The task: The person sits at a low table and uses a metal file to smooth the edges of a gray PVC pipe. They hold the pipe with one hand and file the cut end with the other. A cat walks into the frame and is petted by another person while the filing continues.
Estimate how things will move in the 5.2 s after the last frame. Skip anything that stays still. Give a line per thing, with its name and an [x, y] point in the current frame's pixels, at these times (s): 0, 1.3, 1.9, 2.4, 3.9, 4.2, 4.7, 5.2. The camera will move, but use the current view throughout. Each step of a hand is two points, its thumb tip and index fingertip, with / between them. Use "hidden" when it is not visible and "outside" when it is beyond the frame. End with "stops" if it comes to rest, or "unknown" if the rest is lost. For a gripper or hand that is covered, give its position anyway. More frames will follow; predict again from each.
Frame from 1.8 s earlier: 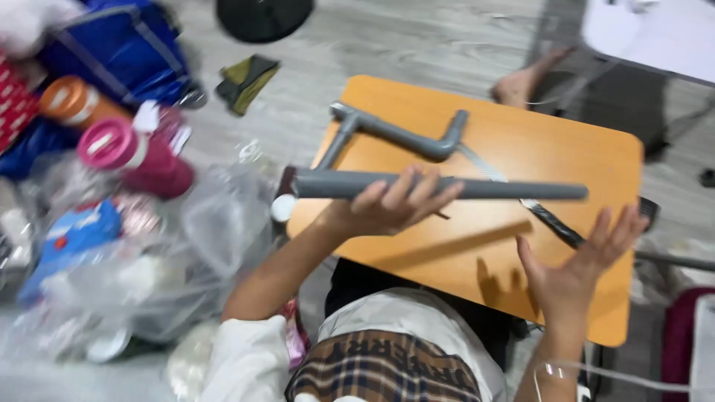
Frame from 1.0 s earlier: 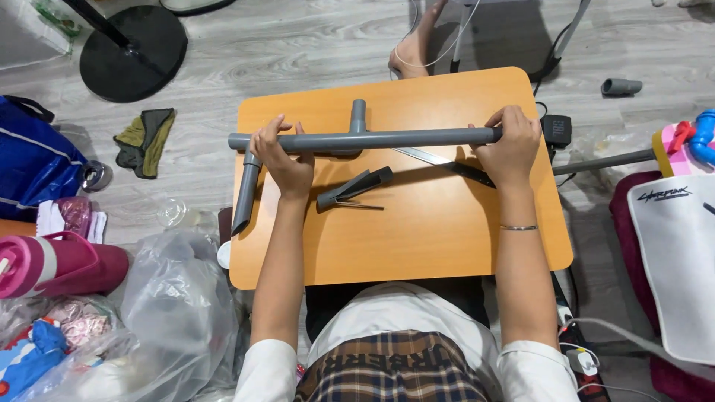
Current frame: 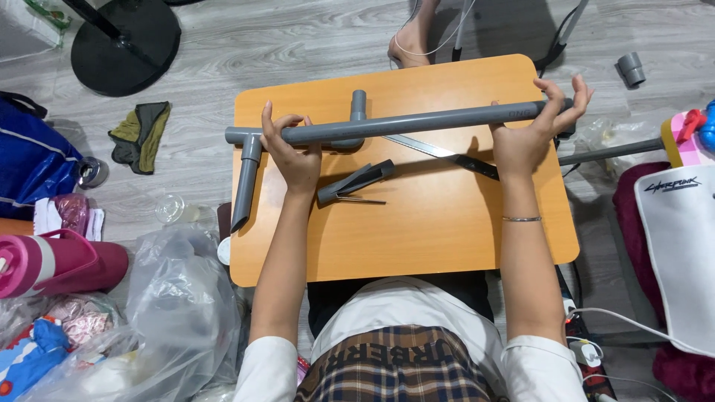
long straight gray PVC pipe: [413, 122] [421, 120] [431, 120] [444, 106] [433, 110] stops
left hand: [309, 121]/[270, 104] [321, 120]/[301, 108] [319, 136]/[291, 101] [305, 136]/[307, 100] [289, 108]/[310, 122] [289, 108]/[310, 123] [288, 108]/[309, 122] [286, 108]/[304, 117]
right hand: [494, 107]/[534, 85] [512, 106]/[551, 88] [519, 107]/[558, 90] [538, 111]/[580, 98] [528, 95]/[562, 89] [528, 94]/[561, 89] [527, 95]/[559, 89] [523, 99]/[555, 86]

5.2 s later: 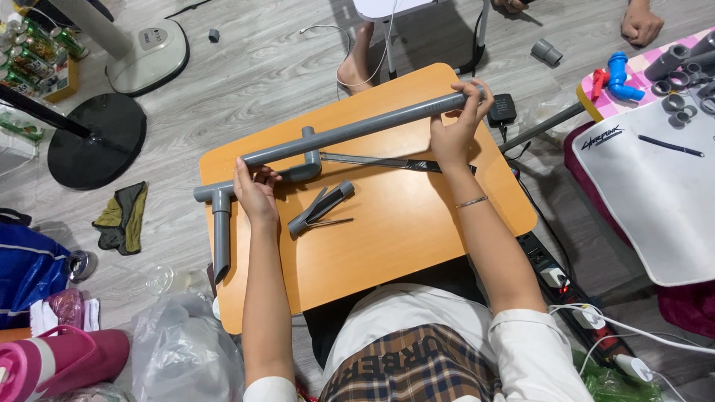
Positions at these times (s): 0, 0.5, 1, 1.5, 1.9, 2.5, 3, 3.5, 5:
long straight gray PVC pipe: [360, 128] [349, 128] [347, 130] [347, 125] [351, 120] [328, 136] [331, 137] [324, 153] [320, 158]
left hand: [235, 159]/[254, 162] [224, 166]/[238, 159] [225, 160]/[226, 146] [227, 163]/[236, 149] [230, 165]/[232, 151] [217, 167]/[231, 159] [238, 163]/[242, 157] [277, 166]/[275, 158] [273, 161]/[294, 153]
right hand: [436, 102]/[455, 86] [477, 87]/[472, 76] [472, 90]/[468, 80] [468, 87]/[457, 75] [472, 86]/[459, 84] [443, 101]/[432, 76] [445, 95]/[439, 87] [446, 95]/[421, 102] [440, 100]/[414, 111]

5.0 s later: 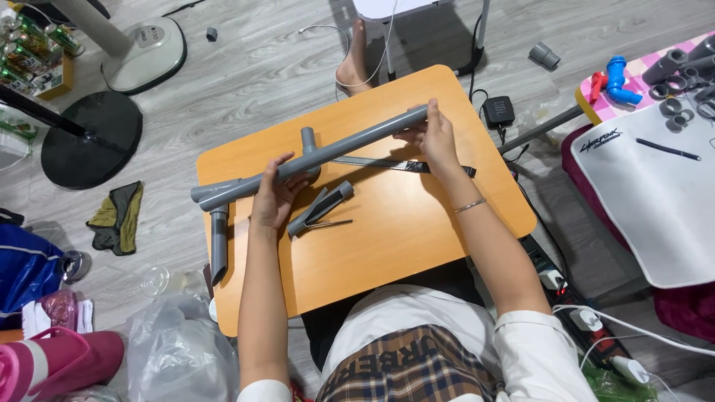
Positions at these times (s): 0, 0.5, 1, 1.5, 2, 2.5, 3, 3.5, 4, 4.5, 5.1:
long straight gray PVC pipe: [317, 157] [304, 154] [285, 145] [308, 152] [283, 116] [291, 137] [320, 156] [348, 164] [309, 237] [277, 211] [297, 222]
flat metal file blade with black handle: [397, 164] [397, 164] [397, 164] [397, 164] [409, 163] [419, 229] [334, 216] [432, 197] [461, 164] [433, 146] [414, 146]
short slit gray PVC pipe piece: [321, 209] [321, 209] [321, 209] [321, 209] [321, 209] [321, 209] [229, 224] [251, 200] stops
left hand: [269, 160]/[290, 153] [267, 155]/[282, 153] [252, 153]/[267, 147] [271, 158]/[288, 154] [215, 172]/[238, 159] [210, 173]/[233, 165] [227, 172]/[253, 168] [306, 166]/[328, 165] [276, 259]/[298, 243] [344, 204]/[336, 174] [350, 169]/[335, 159]
right hand: [438, 98]/[411, 110] [414, 116]/[408, 93] [511, 361]/[500, 361] [436, 179]/[443, 150] [449, 193]/[454, 183] [475, 249]/[473, 235] [376, 232]/[376, 220] [473, 224]/[482, 224] [488, 211]/[505, 217] [448, 188]/[446, 207] [428, 186]/[424, 199]

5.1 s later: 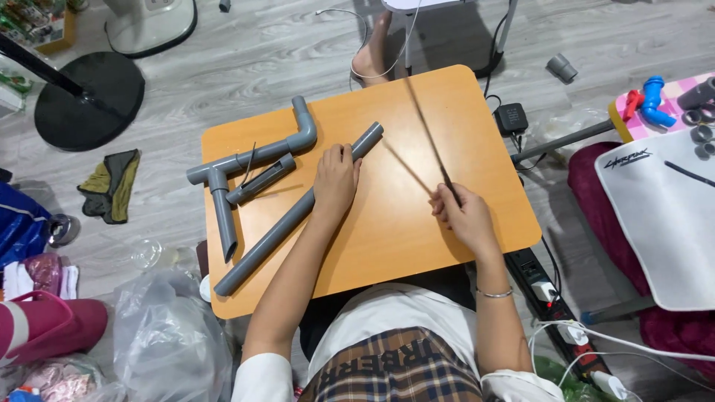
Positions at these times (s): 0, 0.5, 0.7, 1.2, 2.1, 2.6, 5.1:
long straight gray PVC pipe: [302, 208] [302, 209] [303, 209] [303, 208] [292, 212] [289, 212] [335, 210]
flat metal file blade with black handle: [432, 145] [390, 156] [387, 156] [389, 156] [393, 127] [386, 137] [426, 151]
left hand: [361, 160]/[348, 148] [362, 163]/[354, 146] [363, 163]/[355, 146] [363, 164]/[355, 146] [353, 167]/[345, 149] [348, 172]/[341, 154] unknown
right hand: [441, 188]/[434, 200] [412, 186]/[415, 191] [411, 186]/[414, 193] [411, 186]/[415, 196] [423, 177]/[410, 186] [414, 186]/[401, 190] [448, 191]/[452, 173]

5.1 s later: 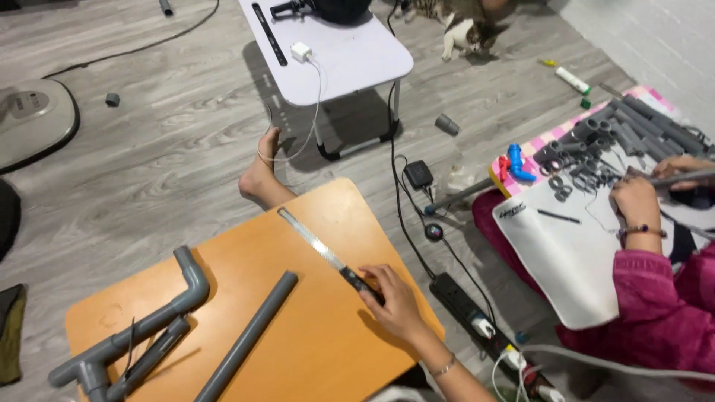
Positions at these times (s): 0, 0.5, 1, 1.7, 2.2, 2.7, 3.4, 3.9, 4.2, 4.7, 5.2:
long straight gray PVC pipe: [240, 349] [240, 349] [240, 349] outside outside [202, 401] [203, 398] stops
flat metal file blade with black handle: [330, 256] [330, 268] [325, 242] [276, 247] [286, 259] stops
right hand: [359, 291]/[360, 269] [349, 315]/[359, 281] [356, 273]/[368, 267] [312, 280]/[316, 284] [319, 289]/[331, 295] [318, 289]/[328, 294] [317, 292]/[330, 298] stops

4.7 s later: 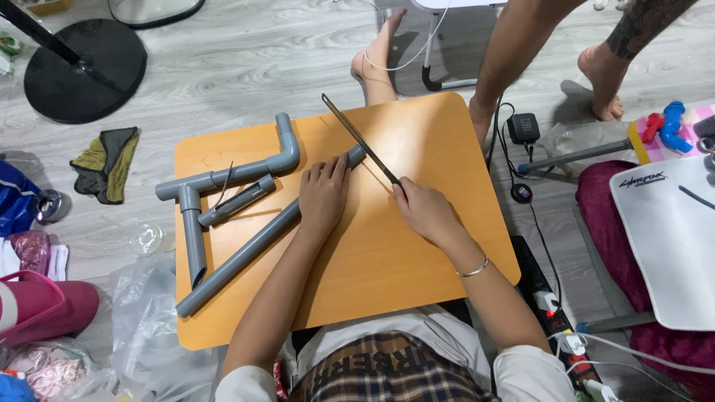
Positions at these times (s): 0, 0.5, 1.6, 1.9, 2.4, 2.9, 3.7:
flat metal file blade with black handle: [370, 151] [370, 150] [370, 152] [370, 151] [370, 151] [385, 149] [370, 149]
right hand: [395, 182]/[405, 202] [396, 184]/[405, 202] [397, 183]/[404, 201] [396, 184]/[405, 201] [396, 184]/[405, 202] [400, 178]/[406, 178] [395, 189]/[402, 174]

